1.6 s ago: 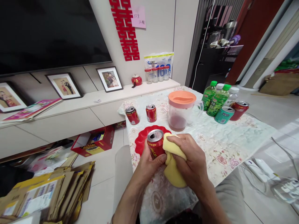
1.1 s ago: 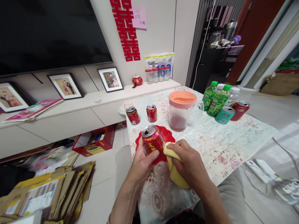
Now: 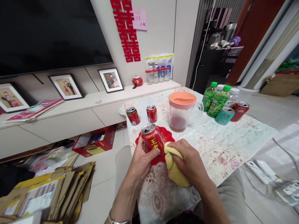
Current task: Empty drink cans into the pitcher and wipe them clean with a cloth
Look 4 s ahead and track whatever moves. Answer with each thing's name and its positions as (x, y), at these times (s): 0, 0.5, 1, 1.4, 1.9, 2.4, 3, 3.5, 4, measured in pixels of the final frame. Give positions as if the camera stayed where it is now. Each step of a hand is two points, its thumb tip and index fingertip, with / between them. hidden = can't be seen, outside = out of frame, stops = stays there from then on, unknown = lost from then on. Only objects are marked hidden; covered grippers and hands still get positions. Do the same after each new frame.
yellow cloth: (174, 165) (171, 158) (173, 164) (170, 156) (171, 162) (169, 157) (172, 163) (169, 155) (169, 162)
left hand: (161, 148)/(152, 133) (166, 151)/(157, 133) (159, 148)/(152, 131) (166, 152)/(156, 131) (159, 148)/(152, 131) (165, 151)/(154, 132) (158, 149)/(149, 132) (165, 151)/(155, 133) (155, 146)/(150, 133)
right hand: (175, 153)/(166, 147) (172, 147)/(164, 137) (173, 154)/(165, 149) (173, 144)/(165, 135) (172, 151)/(164, 146) (171, 146)/(165, 136) (172, 152)/(163, 148) (171, 144)/(163, 134) (171, 152)/(162, 147)

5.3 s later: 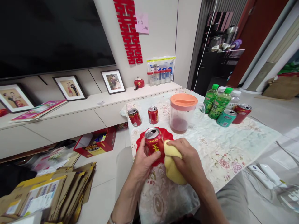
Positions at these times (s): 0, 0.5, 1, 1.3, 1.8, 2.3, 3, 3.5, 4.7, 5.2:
red drink can with yellow lettering: (154, 142) (153, 143) (153, 143) (156, 144) (157, 144) (155, 145) (161, 148) (161, 149) hidden (178, 138)
yellow cloth: (173, 163) (171, 162) (174, 164) (172, 160) (173, 161) (173, 162) (177, 165) (176, 166) (187, 161) (187, 161)
left hand: (163, 150)/(153, 135) (165, 153)/(154, 135) (163, 151)/(151, 135) (168, 153)/(156, 135) (168, 153)/(154, 135) (166, 158)/(155, 136) (172, 160)/(162, 137) (169, 162)/(160, 137) unknown
right hand: (175, 152)/(166, 144) (172, 154)/(163, 146) (175, 155)/(166, 148) (174, 153)/(166, 140) (178, 155)/(169, 143) (179, 157)/(168, 149) (179, 152)/(171, 140) (172, 139)/(166, 141) (182, 144)/(190, 120) (173, 142)/(189, 112)

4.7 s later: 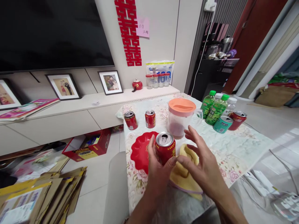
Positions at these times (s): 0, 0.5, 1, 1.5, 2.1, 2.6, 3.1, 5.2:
red drink can with yellow lettering: hidden (185, 142) (224, 129) (238, 129) (246, 128) (249, 126) (247, 125) (207, 120)
yellow cloth: (185, 171) (185, 171) (196, 168) (196, 169) (196, 167) (196, 166) (196, 165) (163, 146)
right hand: (180, 152)/(189, 127) (170, 150)/(188, 119) (212, 131)/(238, 108) (232, 129)/(259, 115) (241, 127)/(271, 116) (244, 125)/(272, 115) (243, 125)/(264, 114) (203, 139)/(205, 137)

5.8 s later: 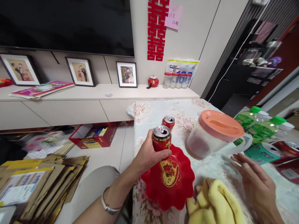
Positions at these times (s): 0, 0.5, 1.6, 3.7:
red drink can with black rim: (162, 140) (165, 146) (171, 143) (173, 143)
clear pitcher with orange lid: (212, 135) (212, 135) (210, 135) (203, 136)
red scalloped plate: (169, 176) (169, 176) (167, 161) (167, 160)
left hand: (173, 150)/(163, 134) (173, 157)/(166, 139) (175, 152)/(170, 132) (175, 153)/(169, 135)
right hand: (242, 163)/(240, 156) (248, 155)/(247, 150) (242, 135)/(250, 149) (219, 123)/(229, 129)

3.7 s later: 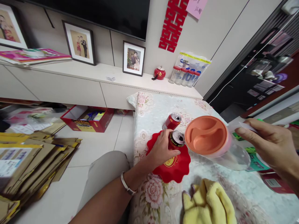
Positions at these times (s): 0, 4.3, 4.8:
right hand: (237, 132)/(243, 139) (230, 131)/(237, 136) (230, 132)/(236, 137)

